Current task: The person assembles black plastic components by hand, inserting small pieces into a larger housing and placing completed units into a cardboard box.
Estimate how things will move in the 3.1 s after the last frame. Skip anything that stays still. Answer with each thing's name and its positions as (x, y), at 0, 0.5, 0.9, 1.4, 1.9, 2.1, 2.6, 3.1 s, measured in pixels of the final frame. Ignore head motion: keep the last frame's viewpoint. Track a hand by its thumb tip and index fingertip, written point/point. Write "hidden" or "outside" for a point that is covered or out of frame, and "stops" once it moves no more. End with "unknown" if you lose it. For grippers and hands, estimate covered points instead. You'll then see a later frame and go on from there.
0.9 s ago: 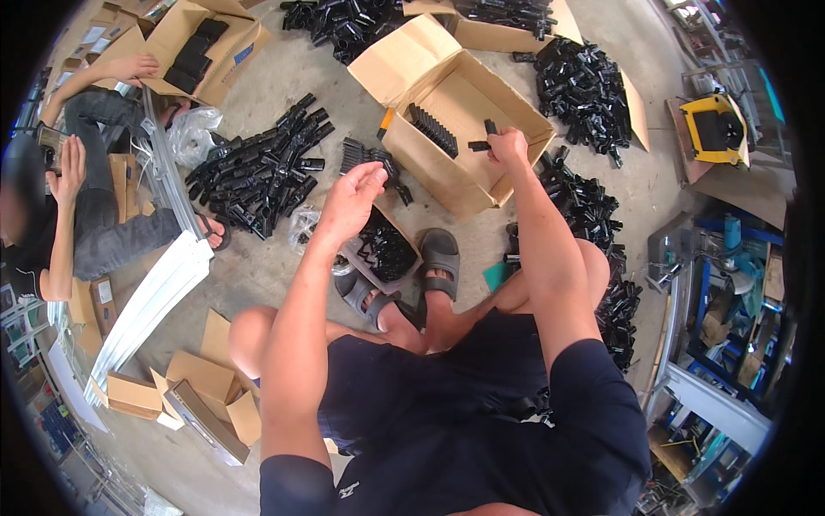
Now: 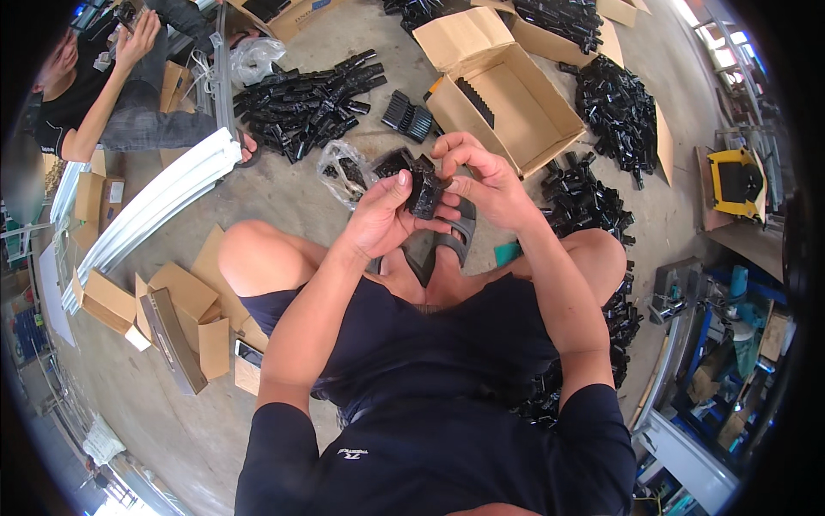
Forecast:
stack of black plastic corner pieces: (424, 184) (410, 169) (407, 168) (406, 167) (407, 165) (412, 160) (411, 156) (412, 147)
left hand: (402, 168)/(442, 179) (402, 170)/(422, 159) (402, 178)/(420, 159) (411, 184)/(419, 162) (430, 193)/(419, 165) (423, 187)/(419, 155) (420, 186)/(413, 149) (418, 184)/(404, 140)
right hand: (445, 186)/(445, 177) (434, 181)/(427, 166) (436, 181)/(431, 166) (434, 189)/(429, 169) (426, 179)/(427, 171) (427, 170)/(427, 164) (421, 171)/(422, 158) (417, 165)/(422, 158)

